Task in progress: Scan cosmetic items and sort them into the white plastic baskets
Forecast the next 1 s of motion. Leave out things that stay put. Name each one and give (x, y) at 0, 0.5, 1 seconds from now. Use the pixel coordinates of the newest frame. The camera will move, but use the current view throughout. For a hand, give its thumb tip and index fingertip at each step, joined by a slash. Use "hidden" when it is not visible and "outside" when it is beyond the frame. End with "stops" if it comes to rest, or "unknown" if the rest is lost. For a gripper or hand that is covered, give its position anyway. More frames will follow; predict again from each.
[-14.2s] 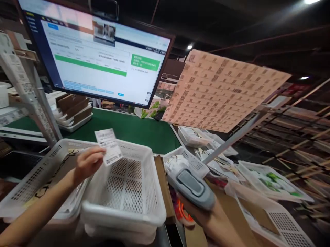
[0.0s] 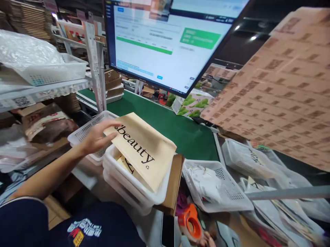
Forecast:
gray handheld barcode scanner: (227, 237) (195, 190) (181, 169)
beige Sbeauty envelope: (142, 148) (136, 147) (141, 130)
white plastic basket with wrapped beauty package: (137, 168) (133, 175) (141, 153)
stack of white plastic baskets: (133, 189) (128, 188) (138, 163)
left hand: (121, 141)/(125, 135) (120, 185)/(120, 184) (134, 164)/(133, 164)

